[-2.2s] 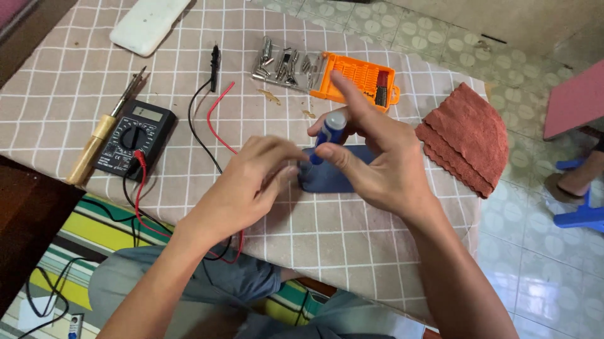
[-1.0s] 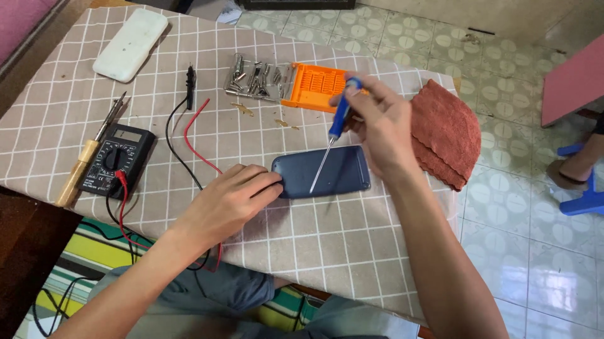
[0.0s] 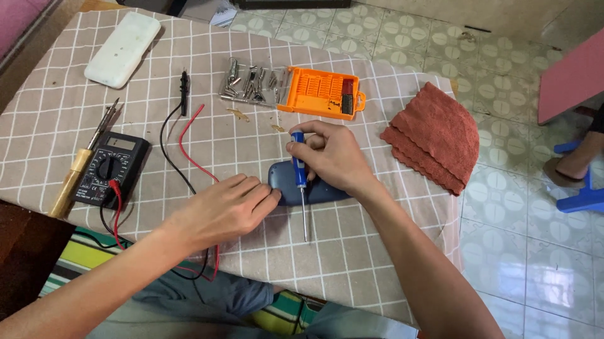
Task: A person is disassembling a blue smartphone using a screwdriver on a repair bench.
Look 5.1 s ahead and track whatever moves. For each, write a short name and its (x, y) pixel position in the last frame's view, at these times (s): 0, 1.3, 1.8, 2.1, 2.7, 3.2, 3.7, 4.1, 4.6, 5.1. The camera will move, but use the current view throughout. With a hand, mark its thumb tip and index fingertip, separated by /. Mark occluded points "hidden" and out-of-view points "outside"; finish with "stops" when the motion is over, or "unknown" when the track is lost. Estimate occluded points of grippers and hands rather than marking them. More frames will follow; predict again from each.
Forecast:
blue-handled screwdriver: (300, 171) (298, 167) (402, 103) (402, 101) (373, 112) (266, 237) (227, 305) (269, 316) (279, 283) (282, 297)
metal screwdriver shaft: (305, 216) (298, 215) (369, 133) (368, 133) (348, 158) (208, 242) (211, 274) (225, 279) (245, 286) (258, 288)
left hand: (266, 203)/(262, 204) (272, 197)/(266, 190) (329, 106)/(318, 102) (321, 99)/(322, 100) (327, 174)/(327, 155) (214, 240)/(217, 240) (188, 246)/(211, 266) (166, 266)/(185, 257) (232, 290)/(241, 280) (245, 294)/(256, 284)
right hand: (291, 147)/(292, 133) (293, 145)/(294, 131) (420, 76)/(425, 74) (418, 72)/(423, 69) (379, 83)/(382, 74) (261, 248)/(260, 232) (239, 293)/(220, 317) (254, 325)/(255, 300) (284, 289)/(271, 266) (293, 293)/(269, 281)

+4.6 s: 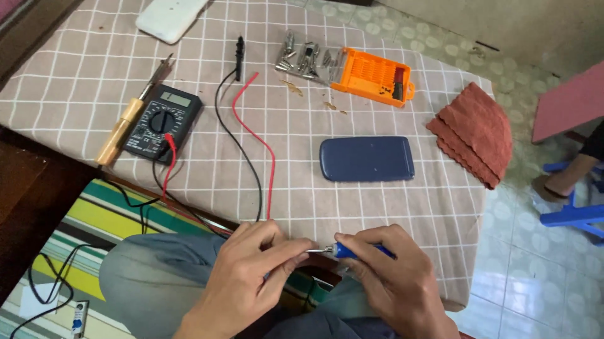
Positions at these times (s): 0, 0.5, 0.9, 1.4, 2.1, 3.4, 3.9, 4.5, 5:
blue-handled screwdriver: (349, 250) (354, 263) (375, 255) (369, 272) (360, 287) (473, 284) (474, 295) (478, 299) (470, 287)
metal screwdriver shaft: (313, 250) (327, 253) (342, 254) (344, 267) (333, 258) (426, 265) (434, 275) (433, 276) (430, 269)
left hand: (302, 253)/(313, 244) (314, 258)/(326, 250) (328, 257)/(339, 250) (327, 268)/(339, 263) (322, 231)/(332, 246) (427, 258)/(444, 270) (427, 262)/(443, 270) (429, 264)/(446, 274) (432, 264)/(446, 272)
right hand: (348, 258)/(340, 234) (363, 260)/(347, 246) (375, 253)/(371, 242) (396, 275)/(364, 256) (359, 290)/(332, 290) (470, 295)/(505, 308) (475, 311)/(502, 296) (477, 319)/(522, 317) (475, 305)/(510, 304)

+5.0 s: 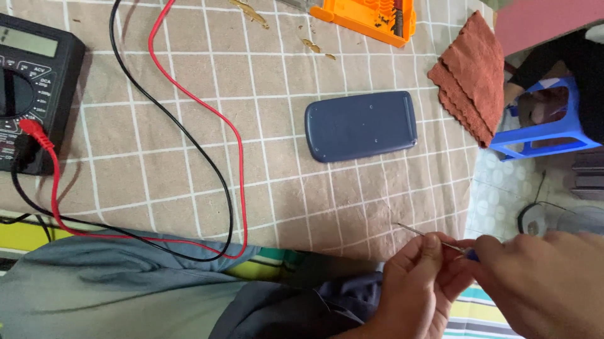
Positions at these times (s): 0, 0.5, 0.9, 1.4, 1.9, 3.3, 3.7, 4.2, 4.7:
blue-handled screwdriver: (472, 254) (508, 302) (403, 314) (410, 331) outside (385, 334) (372, 336) (391, 324) (368, 332)
metal screwdriver shaft: (428, 237) (434, 258) (356, 260) outside outside outside outside (351, 322) hidden
left hand: (436, 237)/(455, 246) (450, 261)/(465, 267) (385, 278)/(380, 271) outside/(361, 330) outside outside outside (347, 336)/(343, 322) (340, 333)/(332, 330)
right hand: (472, 267)/(503, 262) (481, 305)/(472, 300) (395, 320)/(380, 289) (384, 335)/(404, 317) outside outside/(356, 326) outside (368, 327)/(362, 328) (341, 330)/(338, 329)

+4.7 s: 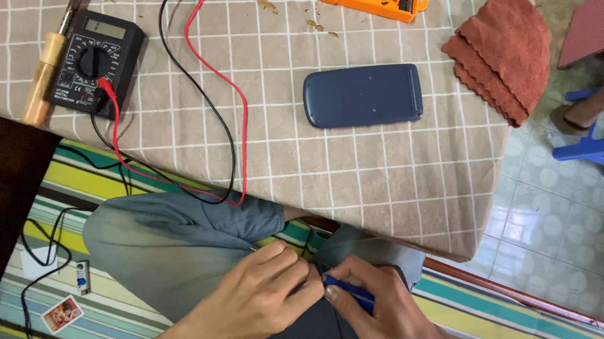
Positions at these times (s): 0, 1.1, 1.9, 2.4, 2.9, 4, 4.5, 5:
blue-handled screwdriver: (345, 288) (339, 130) (385, 111) (350, 124) hidden (452, 164) (331, 230) (330, 242)
metal screwdriver shaft: hidden hidden (332, 162) hidden hidden (358, 195) (291, 196) (306, 178)
left hand: (307, 272)/(307, 274) (313, 160)/(317, 159) (326, 171)/(332, 161) (318, 158)/(324, 161) (318, 154)/(328, 167) (344, 195)/(352, 187) (262, 181)/(288, 182) (301, 171)/(322, 177)
right hand: (324, 285)/(325, 287) (326, 81)/(344, 148) (406, 3)/(410, 100) (330, 70)/(351, 141) (315, 115)/(348, 182) (521, 106)/(488, 184) (363, 236)/(334, 214) (334, 251)/(306, 242)

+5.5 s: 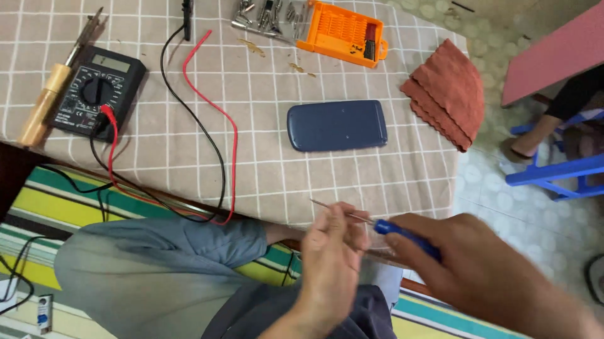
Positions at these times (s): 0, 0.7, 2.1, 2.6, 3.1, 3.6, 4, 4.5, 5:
blue-handled screwdriver: (396, 233) (381, 225) (399, 231) (380, 250) (384, 270) (377, 281) (368, 274) (365, 287) (380, 276)
metal screwdriver shaft: (342, 211) (353, 213) (366, 219) (332, 214) (325, 231) (324, 244) (320, 237) (323, 265) (341, 247)
left hand: (337, 209)/(350, 210) (354, 212)/(368, 215) (370, 214)/(382, 222) (329, 207)/(344, 221) (335, 229)/(346, 241) (340, 244)/(351, 255) (338, 242)/(346, 251) (313, 247)/(312, 256) (335, 251)/(328, 221)
right hand: (392, 244)/(395, 249) (406, 241)/(415, 239) (400, 244)/(430, 243) (369, 262)/(380, 262) (362, 273)/(368, 282) (353, 288)/(353, 282) (347, 279)/(353, 294) (341, 293)/(350, 300) (369, 279)/(356, 272)

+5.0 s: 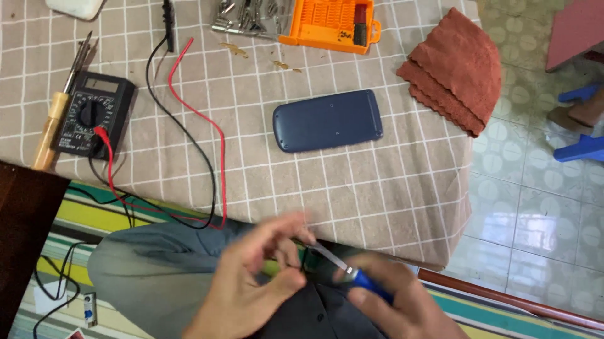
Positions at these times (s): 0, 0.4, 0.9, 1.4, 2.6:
blue-handled screwdriver: (366, 282) (444, 202) (422, 192) (402, 178) (398, 184)
metal screwdriver shaft: (327, 253) (414, 156) (382, 155) (369, 151) (367, 159)
dark blue smartphone: (327, 121) (327, 121) (304, 141) (297, 145) (304, 147)
left hand: (305, 264)/(304, 230) (364, 156)/(364, 86) (331, 163)/(307, 107) (323, 166)/(298, 111) (326, 158)/(304, 113)
right hand: (352, 287)/(343, 278) (443, 202)/(434, 190) (419, 188)/(416, 176) (404, 179)/(402, 170) (399, 183)/(396, 174)

